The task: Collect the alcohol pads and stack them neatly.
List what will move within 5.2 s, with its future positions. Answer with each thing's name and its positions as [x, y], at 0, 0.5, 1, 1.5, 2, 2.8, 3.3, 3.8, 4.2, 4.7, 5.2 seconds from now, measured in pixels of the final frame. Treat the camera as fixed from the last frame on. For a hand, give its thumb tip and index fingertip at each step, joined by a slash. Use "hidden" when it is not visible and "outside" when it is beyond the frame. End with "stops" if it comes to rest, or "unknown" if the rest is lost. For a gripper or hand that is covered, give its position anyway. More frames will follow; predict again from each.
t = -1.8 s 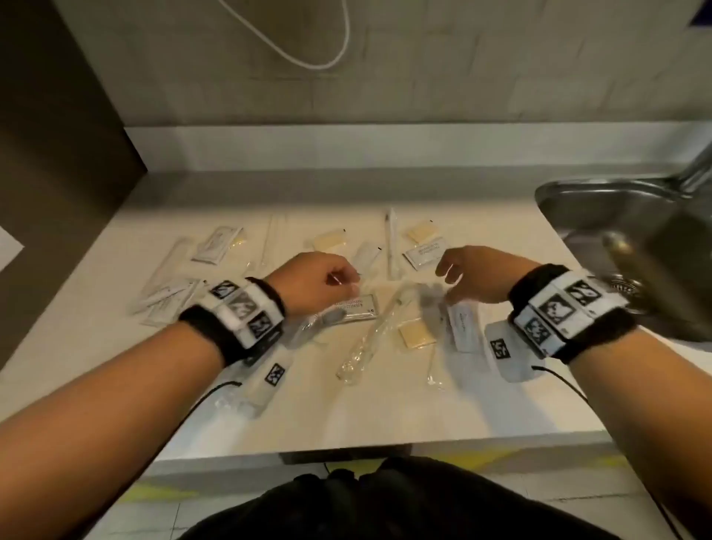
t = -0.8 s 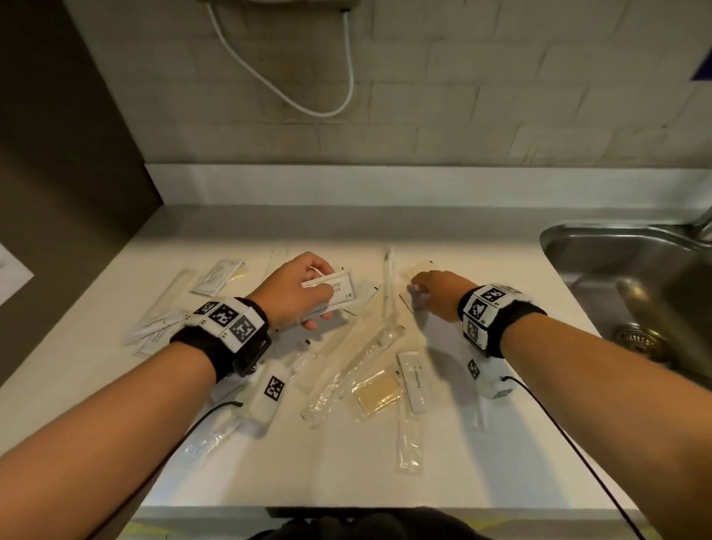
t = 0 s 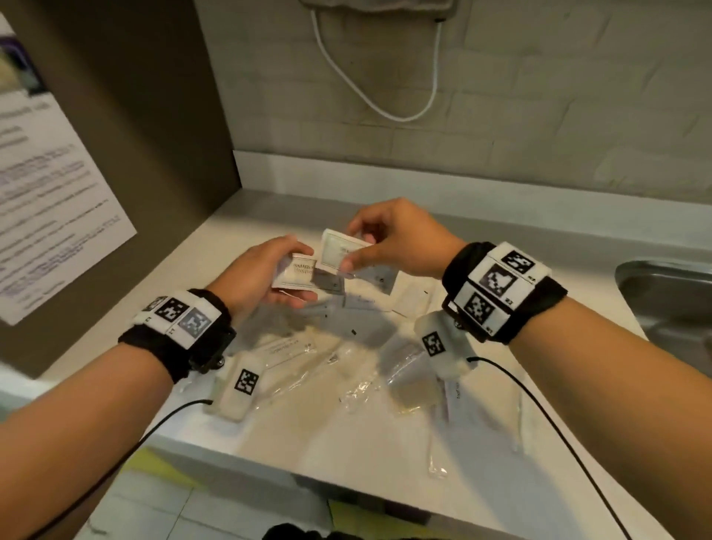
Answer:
white alcohol pad packet (stack): [303, 273] [241, 257] [231, 228] [194, 210] [208, 221] [180, 245] [184, 246] [193, 242] [268, 236] [427, 267] [541, 289]
white alcohol pad packet: [343, 253] [248, 246] hidden hidden hidden hidden hidden hidden hidden hidden hidden
white alcohol pad packet: hidden [269, 351] [264, 347] [274, 223] hidden hidden hidden hidden hidden hidden hidden
white alcohol pad packet: [279, 259] [279, 259] [279, 259] [279, 259] [278, 265] [221, 286] [222, 309] [225, 279] hidden hidden hidden
white alcohol pad packet: [226, 304] [226, 304] [226, 304] [226, 304] [226, 304] [226, 304] [222, 314] [222, 282] hidden hidden hidden
left hand: [298, 240]/[317, 253] [234, 239]/[224, 196] [218, 228]/[219, 215] [174, 214]/[189, 196] [192, 224]/[204, 209] [163, 250]/[175, 230] [167, 249]/[180, 232] [178, 247]/[191, 228] [280, 224]/[284, 223] [436, 252]/[428, 246] [535, 284]/[534, 274]
right hand: [339, 269]/[342, 245] [279, 310]/[295, 290] [281, 343]/[275, 341] [276, 231]/[292, 227] [287, 270]/[281, 253] [225, 288]/[222, 285] [236, 306]/[213, 296] [231, 287]/[226, 272] [272, 256]/[279, 237] [422, 285]/[440, 278] [551, 298]/[553, 286]

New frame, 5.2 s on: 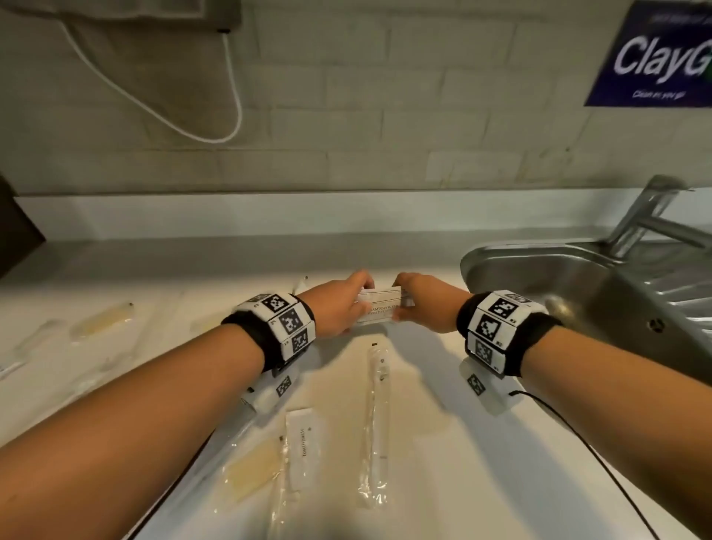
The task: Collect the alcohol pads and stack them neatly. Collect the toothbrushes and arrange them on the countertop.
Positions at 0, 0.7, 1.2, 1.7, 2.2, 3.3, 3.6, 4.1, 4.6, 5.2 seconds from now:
white alcohol pad packet (stack): [380, 304] [376, 319] [373, 316] [392, 281] [399, 281] stops
wrapped white toothbrush: [376, 423] [376, 423] [376, 423] [376, 423] [376, 423] [376, 423] [376, 423] [376, 423] [374, 412] [328, 316]
left hand: [371, 301]/[372, 290] [361, 325]/[364, 309] [362, 317]/[358, 305] [384, 281]/[373, 278] [401, 289]/[382, 265] [385, 301]/[380, 286] [385, 302]/[379, 287] [355, 269]/[346, 253] [293, 345]/[272, 354] [291, 341]/[297, 339]
right hand: [392, 311]/[394, 297] [383, 331]/[380, 308] [388, 326]/[388, 309] [407, 282]/[410, 265] [411, 288]/[407, 265] [411, 300]/[406, 283] [412, 301]/[407, 285] [405, 290]/[404, 261] [357, 401]/[381, 395] [313, 304]/[335, 301]

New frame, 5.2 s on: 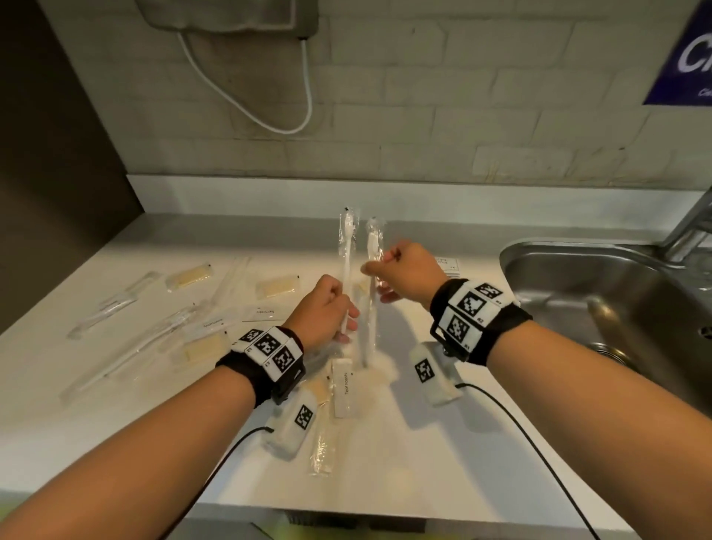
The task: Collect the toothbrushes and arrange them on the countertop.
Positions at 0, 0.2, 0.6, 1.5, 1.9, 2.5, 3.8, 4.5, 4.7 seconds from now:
wrapped white toothbrush: [347, 267] [344, 283] [300, 268] [189, 219] [96, 223] [49, 272] [38, 277] outside outside
wrapped white toothbrush: [372, 289] [359, 264] [320, 262] [234, 251] [241, 263] [265, 268] [199, 256] [168, 246] [172, 242]
yellow wrapped soap: [373, 285] [373, 285] [373, 285] [313, 275] [273, 288] [292, 316] [281, 382] [194, 355] [191, 357]
yellow wrapped soap: [318, 389] [318, 389] [318, 389] [318, 389] [318, 389] [318, 389] [285, 393] hidden hidden
yellow wrapped soap: [206, 346] [206, 346] [206, 346] [206, 346] [206, 346] [206, 346] [206, 346] [201, 359] [197, 357]
left hand: [342, 298]/[348, 297] [347, 285]/[346, 296] [320, 291]/[315, 289] [229, 263]/[223, 264] [212, 275]/[209, 273] [215, 294]/[213, 293] [167, 284]/[166, 283] [119, 268]/[120, 269] [122, 260]/[123, 262]
right hand: [363, 267]/[383, 266] [348, 248]/[369, 245] [351, 235]/[355, 252] [320, 276]/[321, 271] [265, 298]/[279, 282] [277, 326]/[295, 311] [286, 400]/[288, 380] [195, 364]/[195, 350] [199, 364]/[193, 345]

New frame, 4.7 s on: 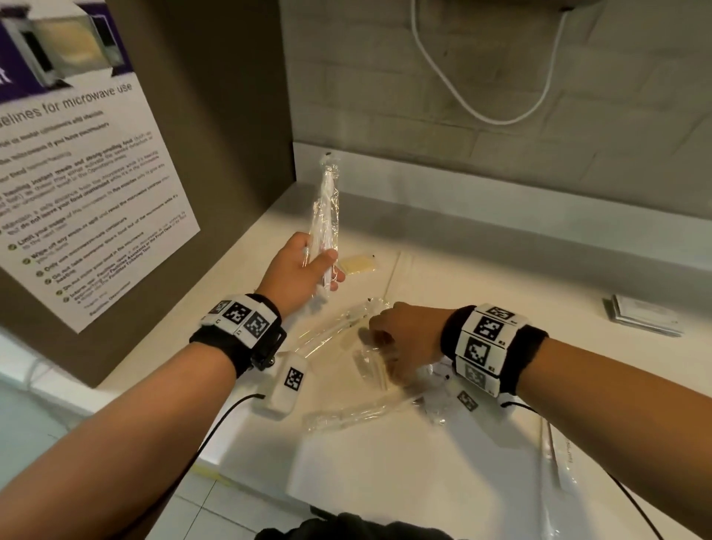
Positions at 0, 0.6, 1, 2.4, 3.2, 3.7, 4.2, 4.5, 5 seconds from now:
wrapped white toothbrush: [325, 223] [304, 211] [299, 218] [313, 204] [341, 198] [366, 216] [289, 276] [300, 306] [435, 311]
wrapped white toothbrush: [330, 220] [309, 208] [303, 216] [317, 202] [346, 197] [372, 214] [293, 277] [304, 306] hidden
wrapped white toothbrush: [334, 327] [334, 327] [334, 327] [334, 327] [334, 327] [334, 327] [334, 327] [313, 329] [446, 318]
yellow wrapped soap: [375, 362] [360, 281] [350, 266] [354, 264] [351, 275] [439, 267] [469, 293] [463, 291] [529, 295]
yellow wrapped soap: [384, 365] [364, 306] [364, 306] [357, 269] hidden hidden hidden hidden hidden
left hand: [333, 247]/[327, 247] [314, 234]/[309, 233] [308, 237]/[304, 237] [321, 222]/[319, 220] [347, 220]/[345, 219] [371, 240]/[372, 238] [313, 297]/[296, 297] [311, 337]/[291, 338] [437, 355]/[412, 327]
right hand: [394, 376]/[384, 352] [368, 292]/[357, 270] [352, 273]/[344, 258] [364, 278]/[358, 253] [370, 286]/[366, 272] [432, 281]/[450, 272] [455, 303]/[470, 292] [449, 306]/[463, 294] [514, 306]/[528, 297]

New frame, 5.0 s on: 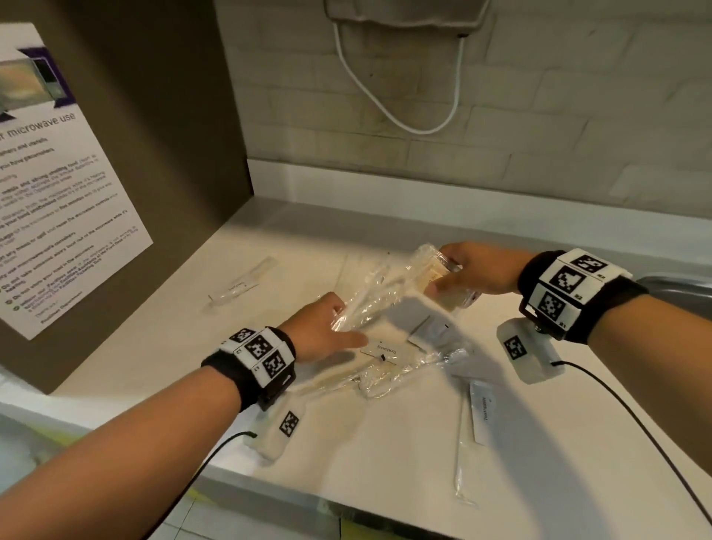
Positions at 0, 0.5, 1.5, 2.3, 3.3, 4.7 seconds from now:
wrapped white toothbrush: [365, 298] [338, 346] [387, 327] [356, 298] [468, 273] [445, 288]
wrapped white toothbrush: [373, 303] [346, 353] hidden hidden hidden hidden
wrapped white toothbrush: [328, 386] [337, 377] [396, 333] [375, 303] hidden hidden
wrapped white toothbrush: [412, 372] [412, 372] [410, 363] [383, 314] hidden hidden
yellow wrapped soap: [438, 276] [455, 297] [457, 286] [461, 293] [568, 349] hidden
left hand: [366, 336]/[348, 315] [323, 412]/[312, 375] [372, 386]/[360, 351] [367, 350]/[359, 345] [497, 307]/[485, 308] [479, 304]/[465, 309]
right hand: [427, 287]/[437, 278] [446, 310]/[462, 300] [448, 300]/[460, 285] [459, 309]/[461, 293] [579, 363]/[567, 342] [495, 301]/[503, 314]

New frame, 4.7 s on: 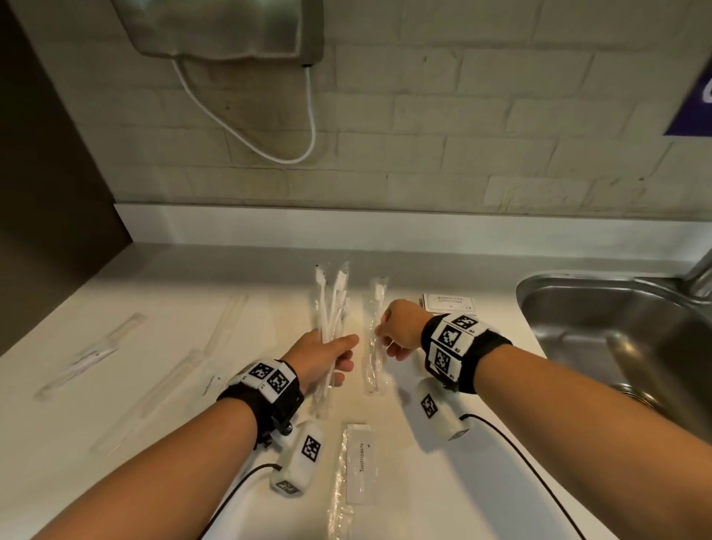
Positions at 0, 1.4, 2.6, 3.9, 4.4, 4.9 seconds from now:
wrapped white toothbrush: [324, 323] [304, 295] [305, 310] [290, 311] [292, 331] [293, 331]
left hand: [357, 336]/[350, 341] [320, 303]/[308, 310] [315, 330]/[313, 331] [291, 313]/[279, 299] [293, 345]/[296, 308] [296, 338]/[295, 317]
right hand: [377, 330]/[383, 342] [317, 356]/[326, 323] [344, 347]/[342, 332] [291, 334]/[317, 318] [320, 333]/[334, 313] [314, 343]/[317, 322]

